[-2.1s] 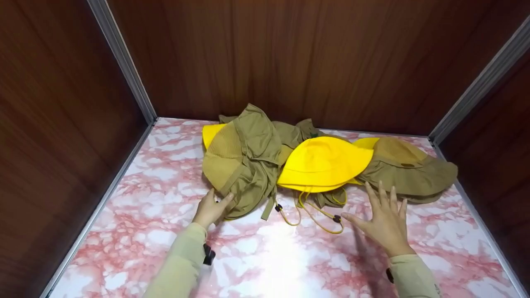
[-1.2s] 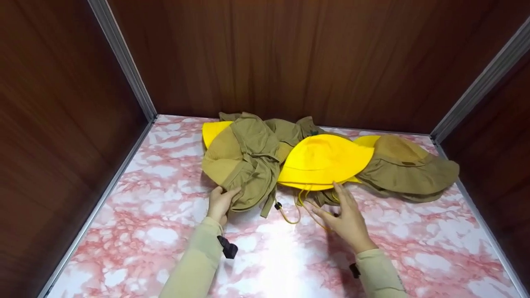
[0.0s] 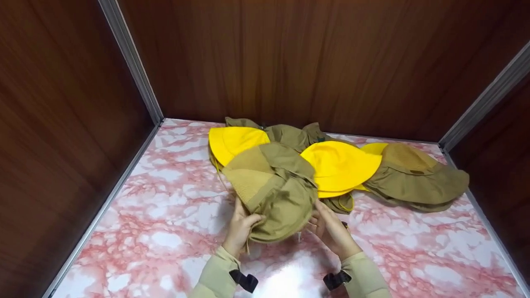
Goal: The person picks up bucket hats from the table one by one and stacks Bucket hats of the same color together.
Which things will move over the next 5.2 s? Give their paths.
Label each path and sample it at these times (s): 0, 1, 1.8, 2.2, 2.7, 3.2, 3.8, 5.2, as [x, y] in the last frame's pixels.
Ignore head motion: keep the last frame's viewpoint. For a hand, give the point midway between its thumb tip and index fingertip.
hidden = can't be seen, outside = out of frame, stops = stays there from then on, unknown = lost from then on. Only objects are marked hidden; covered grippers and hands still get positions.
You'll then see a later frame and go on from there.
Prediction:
khaki ruffled bucket hat with bow: [272, 190] [300, 208] [295, 191] [292, 192] [287, 196] [284, 203] [280, 218] [233, 235]
right hand: [314, 195] [340, 200] [326, 208] [318, 212] [327, 210] [338, 205] [338, 206] [301, 232]

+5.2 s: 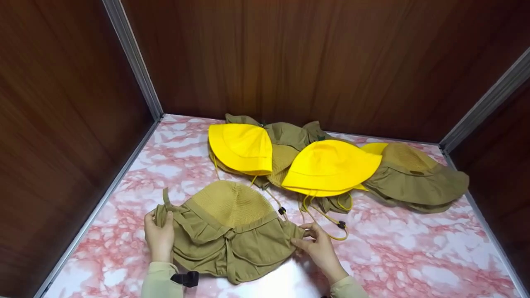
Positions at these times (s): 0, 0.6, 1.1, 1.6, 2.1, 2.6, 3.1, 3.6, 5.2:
yellow bucket hat: [331, 167] [331, 167] [331, 167] [331, 167] [331, 167] [336, 167] [328, 167] [332, 176] [379, 232]
left hand: [168, 208] [165, 214] [174, 200] [219, 187] [270, 183] [284, 179] [303, 172] [308, 174] [332, 207]
right hand: [299, 231] [301, 230] [334, 202] [352, 193] [346, 182] [344, 183] [343, 185] [347, 195] unknown

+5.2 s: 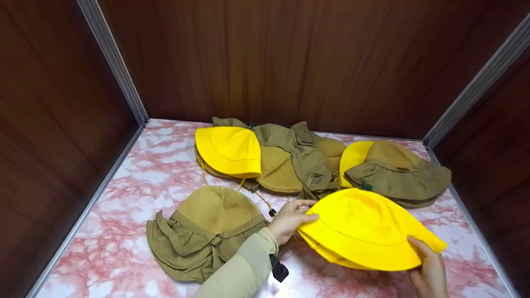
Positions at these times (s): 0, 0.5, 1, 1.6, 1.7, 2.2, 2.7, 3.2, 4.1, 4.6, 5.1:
yellow bucket hat: [368, 230] [361, 247] [358, 249] [357, 249] stops
yellow bucket hat: [229, 151] [229, 151] [229, 151] [229, 151] [229, 151] [229, 151] [229, 151] [230, 151] [252, 163] [266, 167] [276, 164]
left hand: [322, 206] [320, 225] [318, 224] [318, 236] [318, 236] [296, 192] [257, 171] [250, 167] [283, 176] [298, 187] [296, 189]

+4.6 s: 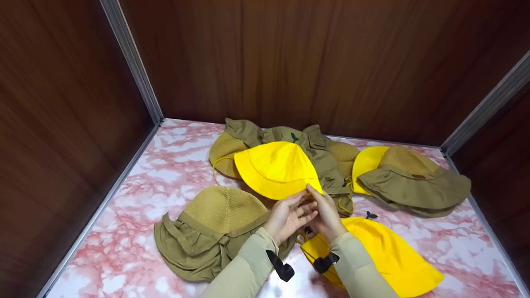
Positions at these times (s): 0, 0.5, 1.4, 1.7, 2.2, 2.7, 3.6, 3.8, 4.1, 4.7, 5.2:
yellow bucket hat: [277, 170] [288, 167] [319, 181] [323, 184] [329, 185] [347, 195] [380, 239] [380, 243] [374, 249] [371, 252] [370, 252]
left hand: [309, 190] [307, 193] [284, 170] [283, 169] [283, 174] [299, 179] [329, 219] [330, 226] [328, 233] stops
right hand: [312, 183] [323, 179] [361, 190] [371, 195] [384, 195] [403, 196] [439, 233] [437, 238] [429, 243] [418, 249] [416, 248]

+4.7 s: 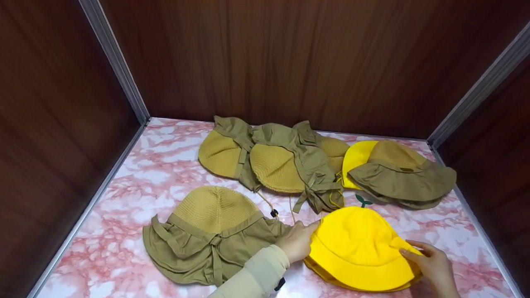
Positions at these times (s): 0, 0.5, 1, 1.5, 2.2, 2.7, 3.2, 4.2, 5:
khaki ruffled bucket hat with leather tag: [404, 173] [404, 173] [404, 173] [404, 173] [406, 173] [405, 177] [407, 167] [357, 173] [339, 172]
left hand: [320, 228] [317, 230] [320, 220] [329, 209] [320, 203] [319, 202] [321, 199] [322, 179] [310, 173]
right hand: [407, 241] [405, 241] [410, 199] [409, 189] [399, 189] [395, 189] [393, 181] [344, 195] [335, 193]

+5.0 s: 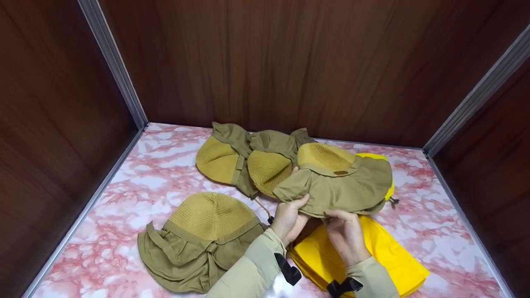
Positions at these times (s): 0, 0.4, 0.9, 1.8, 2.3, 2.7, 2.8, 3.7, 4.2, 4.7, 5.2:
khaki ruffled bucket hat with leather tag: [336, 180] [334, 179] [332, 177] [321, 180] [314, 182] [309, 183] [304, 185] [280, 194] [261, 211] [225, 224] [210, 235]
left hand: [307, 180] [304, 180] [293, 178] [288, 186] [291, 188] [287, 191] [284, 192] [235, 188] [190, 194] [148, 209] [133, 222]
right hand: [332, 200] [350, 190] [372, 180] [350, 191] [338, 195] [339, 192] [339, 190] [329, 195] [326, 194] [298, 214] [278, 228]

